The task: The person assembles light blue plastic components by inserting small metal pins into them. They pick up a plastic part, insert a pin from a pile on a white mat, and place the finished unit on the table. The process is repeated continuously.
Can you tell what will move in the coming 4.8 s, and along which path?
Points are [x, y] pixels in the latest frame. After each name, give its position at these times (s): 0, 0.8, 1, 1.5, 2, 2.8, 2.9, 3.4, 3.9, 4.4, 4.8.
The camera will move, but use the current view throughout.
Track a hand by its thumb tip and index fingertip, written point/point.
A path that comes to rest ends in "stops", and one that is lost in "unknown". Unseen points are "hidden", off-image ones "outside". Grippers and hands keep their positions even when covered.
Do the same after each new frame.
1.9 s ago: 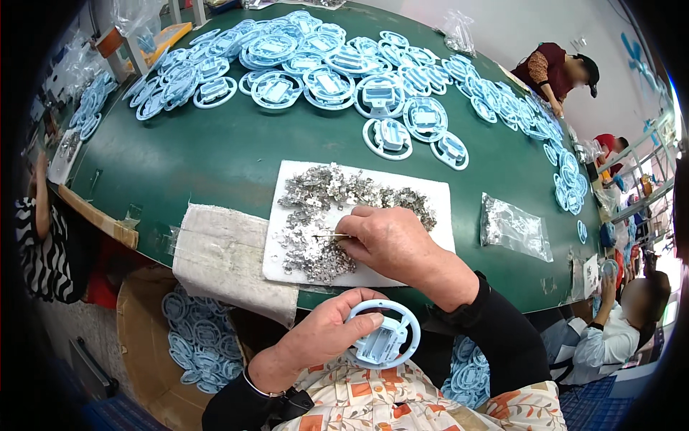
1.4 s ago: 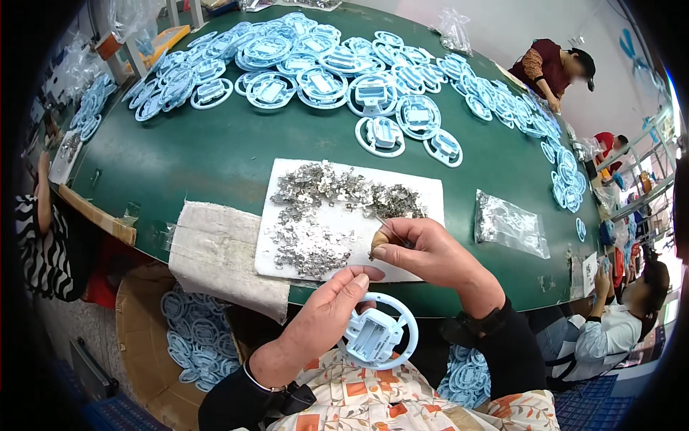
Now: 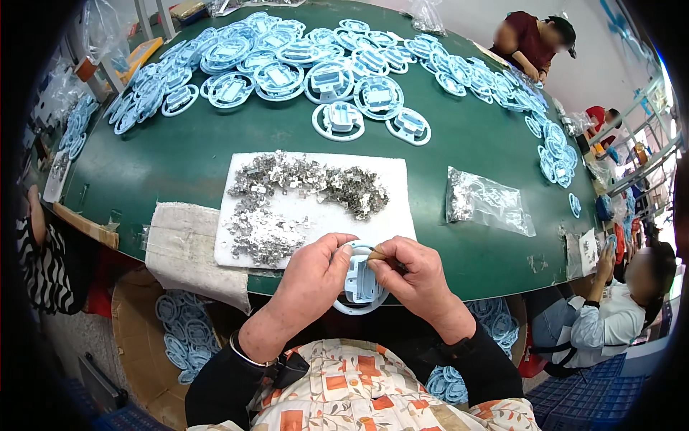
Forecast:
light blue plastic wheel-shaped part: [361, 278] [361, 279] [362, 279] [361, 279] [362, 277] [350, 294] [351, 294] [304, 315] [164, 329] hidden hidden
thin metal hand tool: [374, 250] [384, 257] [386, 258] [392, 262] [379, 262] [394, 265] [393, 265] [404, 246] [435, 226] [432, 224] [429, 222]
left hand: [348, 249]/[352, 245] [350, 247]/[355, 246] [350, 246]/[354, 246] [349, 248]/[352, 245] [347, 247]/[355, 243] [351, 283]/[380, 277] [352, 283]/[381, 277] [292, 289]/[360, 283] [153, 321]/[162, 306] [163, 309]/[160, 299] [160, 301]/[156, 289]
right hand: [372, 267]/[378, 260] [392, 275]/[381, 256] [402, 279]/[383, 259] [399, 282]/[383, 261] [396, 274]/[394, 254] [378, 290]/[381, 284] [377, 291]/[382, 285] [389, 268]/[395, 274] [425, 237]/[419, 247] [422, 236]/[418, 245] [421, 234]/[417, 244]

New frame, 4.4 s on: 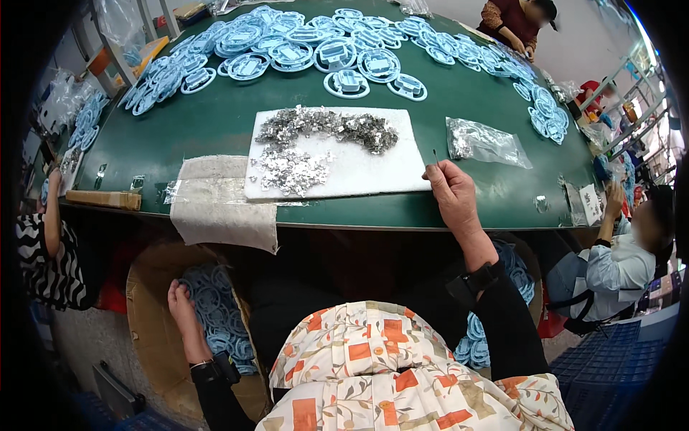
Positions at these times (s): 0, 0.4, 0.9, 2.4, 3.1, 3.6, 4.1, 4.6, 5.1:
light blue plastic wheel-shaped part: [347, 83] [347, 83] [347, 83] [350, 86] [472, 201] [455, 219] [395, 228] [393, 222] [406, 204]
thin metal hand tool: [436, 157] [433, 156] [432, 158] hidden hidden hidden [382, 149] [366, 140] [432, 152]
small metal pin: hidden hidden hidden hidden hidden hidden hidden [355, 152] [418, 164]
left hand: [179, 288]/[176, 281] [177, 274]/[173, 265] [164, 273]/[159, 261] [352, 94]/[355, 68] [480, 217]/[494, 158] [445, 188]/[446, 194] [402, 199]/[403, 209] [385, 180]/[396, 193] [410, 165]/[406, 171]
right hand: [429, 167]/[426, 179] [427, 166]/[425, 179] [427, 166]/[425, 177] [424, 191]/[419, 192] [489, 190]/[477, 190] [480, 199]/[468, 198] [379, 154]/[372, 146] [367, 152]/[365, 145] [429, 164]/[427, 160]

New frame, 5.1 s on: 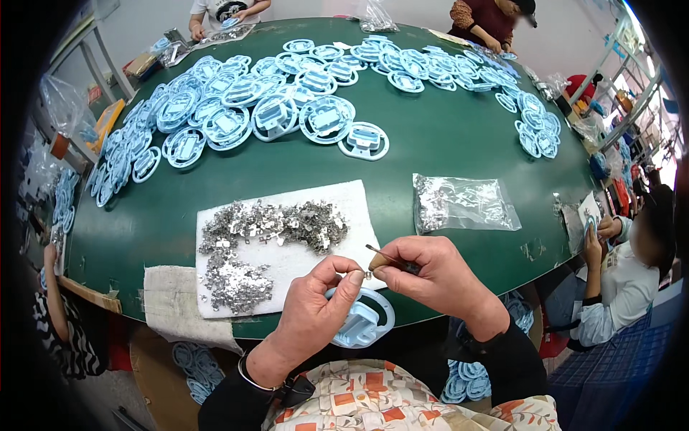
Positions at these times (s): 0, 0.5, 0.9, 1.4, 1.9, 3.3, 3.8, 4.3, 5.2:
light blue plastic wheel-shaped part: [358, 319] [355, 299] [350, 299] [351, 297] [351, 298] [351, 298] [361, 307] [335, 300] [332, 297]
thin metal hand tool: [385, 256] [421, 265] [384, 280] [369, 279] hidden hidden [393, 274] [399, 273] hidden
small metal pin: [368, 275] [393, 273] [366, 281] hidden hidden hidden hidden hidden hidden
left hand: [359, 276]/[358, 275] [347, 275]/[358, 266] [340, 269]/[349, 262] [350, 274]/[349, 263] [341, 272]/[347, 262] [340, 270]/[347, 264] [347, 277]/[362, 267] [331, 281]/[355, 266] [328, 274]/[362, 263]
right hand: [381, 274]/[380, 267] [405, 277]/[405, 272] [375, 286]/[375, 279] [374, 287]/[376, 278] [389, 293]/[373, 274] [395, 291]/[370, 275] [387, 286]/[381, 276] [390, 290]/[378, 273] [354, 331]/[341, 296]

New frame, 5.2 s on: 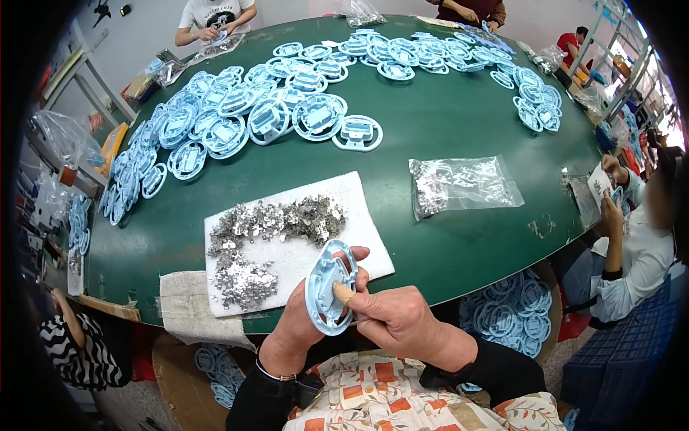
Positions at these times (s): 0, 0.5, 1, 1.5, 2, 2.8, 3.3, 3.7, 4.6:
light blue plastic wheel-shaped part: [332, 288] [380, 304] [348, 308] [347, 310] [349, 311] [340, 279] stops
thin metal hand tool: hidden hidden [357, 215] [351, 212] [351, 210] [388, 241] [379, 238] [358, 254] [352, 258]
small metal pin: hidden hidden hidden hidden [350, 218] [373, 263] [362, 256] [348, 259] hidden
left hand: [325, 265]/[359, 252] [364, 300]/[368, 273] [337, 279]/[348, 276] [340, 284]/[348, 281] [341, 285]/[348, 283] [316, 261]/[324, 251] [331, 266]/[330, 246] [332, 264]/[333, 246] [337, 264]/[336, 249]
right hand: [354, 320]/[337, 285] [413, 299]/[409, 295] [361, 223]/[360, 215] [361, 224]/[361, 218] [359, 221]/[358, 212] [378, 262]/[377, 258] [367, 258]/[367, 252] [357, 261]/[356, 254] [364, 265]/[362, 258]

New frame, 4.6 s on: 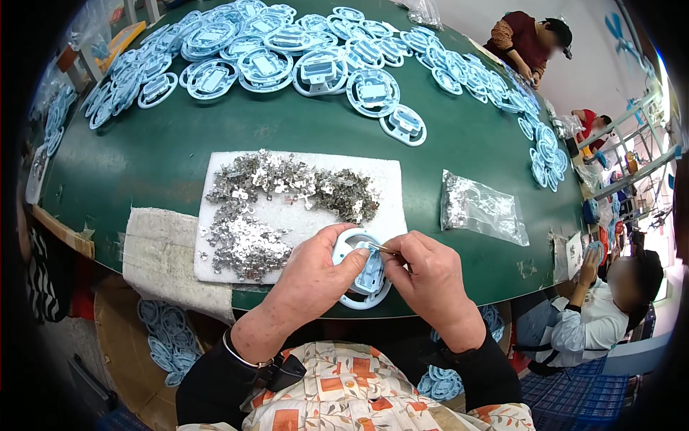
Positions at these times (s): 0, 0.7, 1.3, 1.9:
light blue plastic wheel-shaped part: [362, 268] [367, 286] [336, 282] [342, 347]
thin metal hand tool: [381, 249] [423, 246] [386, 263] [331, 231]
left hand: [364, 251]/[358, 233] [364, 279]/[372, 240] [330, 258]/[360, 266] [325, 330]/[347, 295]
right hand: [391, 259]/[394, 252] [394, 260]/[385, 267] [363, 270]/[370, 248] [322, 241]/[314, 226]

